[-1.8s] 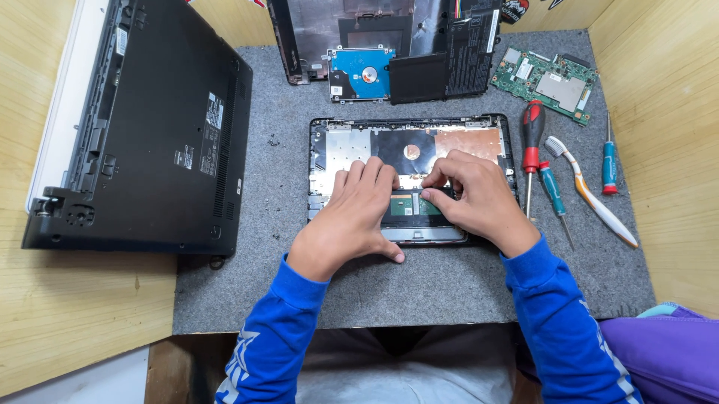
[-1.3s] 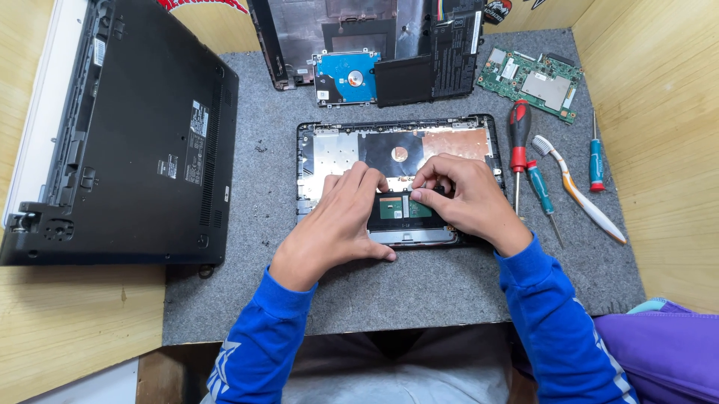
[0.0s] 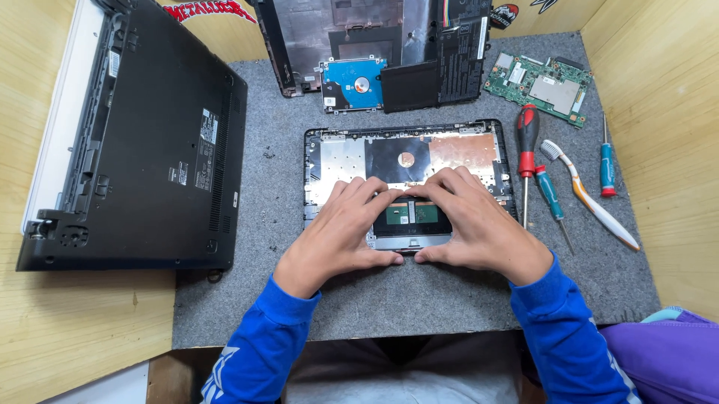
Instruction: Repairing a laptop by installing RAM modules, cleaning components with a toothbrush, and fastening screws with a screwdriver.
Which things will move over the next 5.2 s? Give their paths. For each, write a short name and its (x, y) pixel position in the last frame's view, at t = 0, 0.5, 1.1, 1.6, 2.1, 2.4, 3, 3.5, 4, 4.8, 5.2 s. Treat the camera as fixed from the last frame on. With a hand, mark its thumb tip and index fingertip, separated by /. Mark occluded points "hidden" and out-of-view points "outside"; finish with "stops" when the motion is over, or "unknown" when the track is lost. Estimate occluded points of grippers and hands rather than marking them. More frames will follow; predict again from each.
left hand: (403, 265)/(400, 197) (393, 208)/(401, 185) (395, 211)/(399, 193) (393, 201)/(404, 186) (382, 202)/(391, 192) (383, 201)/(391, 192) (379, 204)/(383, 197) (379, 194)/(385, 173) (377, 192)/(385, 179) (381, 202)/(387, 198) (380, 200)/(384, 198)
right hand: (414, 263)/(407, 193) (430, 201)/(420, 185) (422, 217)/(418, 193) (431, 196)/(423, 185) (433, 205)/(421, 192) (430, 201)/(423, 185) (446, 197)/(445, 196) (450, 190)/(448, 189) (452, 192)/(448, 191) (440, 202)/(442, 197) (444, 206)/(444, 195)

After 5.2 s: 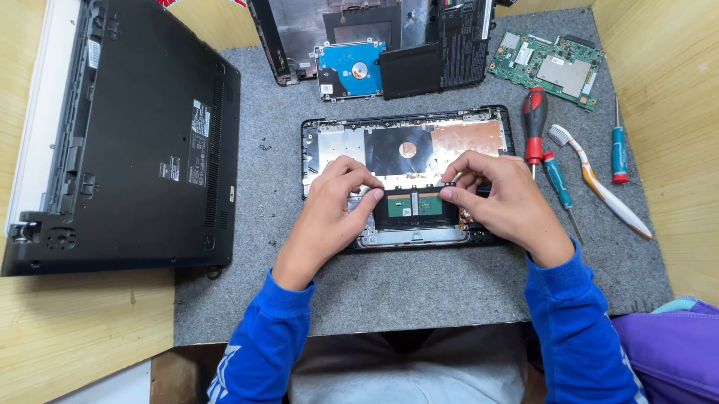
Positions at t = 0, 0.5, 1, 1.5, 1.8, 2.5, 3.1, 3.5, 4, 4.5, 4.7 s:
left hand: (378, 191)/(382, 188) (376, 188)/(380, 192) (380, 191)/(381, 189) (381, 198)/(380, 193) (407, 234)/(399, 187) (415, 254)/(408, 194) (416, 253)/(406, 196) (417, 253)/(404, 194) (376, 196)/(380, 180) (378, 193)/(381, 183) (381, 200)/(382, 190)
right hand: (445, 195)/(445, 184) (447, 192)/(440, 187) (442, 207)/(441, 188) (443, 210)/(443, 193) (429, 245)/(437, 188) (426, 256)/(433, 192) (426, 255)/(434, 195) (425, 257)/(435, 196) (448, 186)/(443, 167) (443, 199)/(442, 179) (444, 190)/(440, 184)

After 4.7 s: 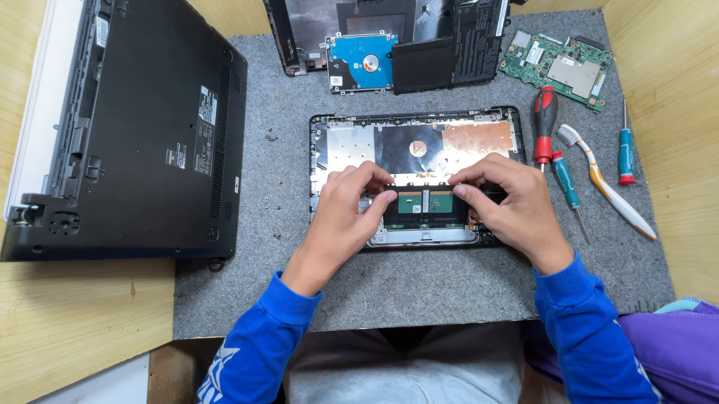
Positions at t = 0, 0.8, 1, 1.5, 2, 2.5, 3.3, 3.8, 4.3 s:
right hand: (456, 186)/(452, 180) (449, 192)/(447, 179) (447, 192)/(445, 181) (449, 191)/(448, 180) (452, 183)/(450, 172) (451, 196)/(447, 176) (457, 195)/(450, 174) (452, 206)/(446, 185) (447, 194)/(448, 189)

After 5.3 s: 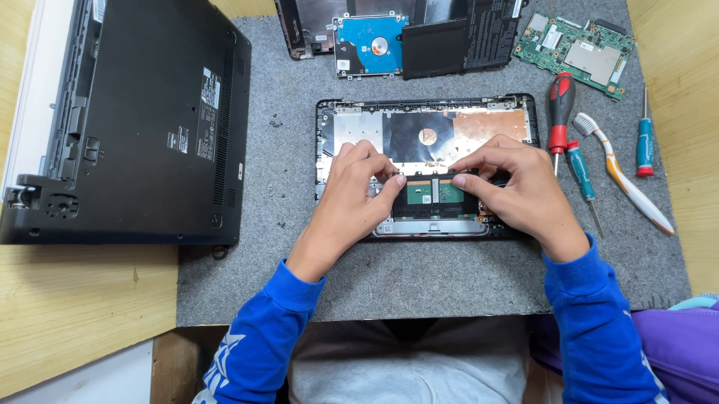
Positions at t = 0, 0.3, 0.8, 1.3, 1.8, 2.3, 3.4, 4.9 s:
red and black screwdriver: (558, 128) (558, 128) (558, 128) (558, 128) (558, 128) (558, 128) (558, 128) (572, 108)
left hand: (401, 179)/(396, 187) (400, 182)/(402, 169) (398, 177)/(395, 183) (398, 181)/(401, 177) (395, 176)/(389, 189) (393, 186)/(387, 184) (405, 183)/(395, 174) (264, 236)/(268, 212)
right hand: (458, 179)/(454, 168) (462, 175)/(455, 169) (458, 180)/(452, 168) (456, 188)/(455, 176) (461, 180)/(456, 167) (461, 180)/(452, 174) (607, 138)/(610, 134) (570, 104)/(584, 87)

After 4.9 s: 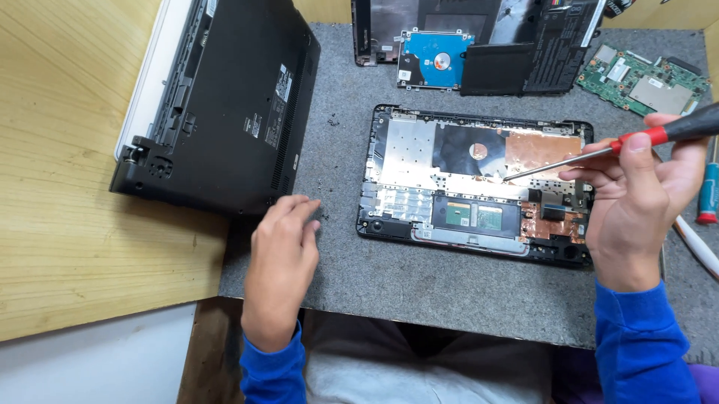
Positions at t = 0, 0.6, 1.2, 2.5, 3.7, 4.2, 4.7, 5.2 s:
red and black screwdriver: (638, 139) (623, 86) (618, 91) (610, 123) (604, 141) (606, 142) (601, 144) (615, 139)
tiny screw: hidden hidden hidden hidden (460, 145) (462, 145) (461, 144) (473, 171)
left hand: (311, 223)/(318, 201) (322, 218)/(322, 223) (331, 134)/(336, 148) (457, 128)/(460, 152) (457, 130)/(459, 155) (459, 131)/(459, 155) (458, 132)/(457, 155) (455, 132)/(471, 142)
right hand: (637, 135)/(653, 120) (604, 81)/(619, 79) (601, 87)/(615, 86) (581, 126)/(618, 111) (564, 138)/(613, 133) (567, 139)/(616, 131) (562, 140)/(601, 128) (580, 142)/(622, 125)

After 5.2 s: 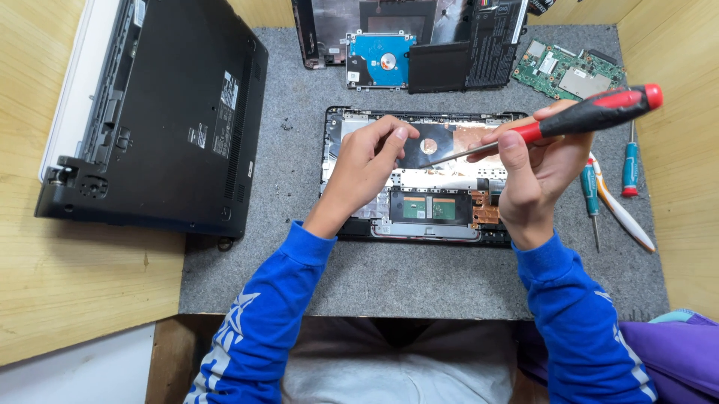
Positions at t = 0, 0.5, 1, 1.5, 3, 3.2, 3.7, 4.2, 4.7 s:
red and black screwdriver: (537, 130) (504, 135) (499, 138) (500, 141) (539, 129) (521, 135) (497, 140) (487, 143) (475, 138)
tiny screw: (419, 167) (413, 189) (414, 189) (417, 187) (426, 160) (421, 180) (416, 188) hidden hidden
left hand: (402, 131)/(418, 140) (416, 150)/(418, 160) (416, 151)/(424, 156) (408, 168)/(427, 163) (417, 173)/(432, 145) (409, 169)/(424, 151) (410, 172)/(423, 156) (438, 187)/(444, 171) (433, 183)/(441, 173)
right hand: (510, 134)/(544, 116) (473, 142)/(502, 125) (468, 146)/(494, 129) (469, 147)/(496, 128) (508, 130)/(543, 116) (489, 138)/(521, 123) (466, 152)/(491, 130) (446, 160)/(479, 136) (449, 160)/(455, 133)

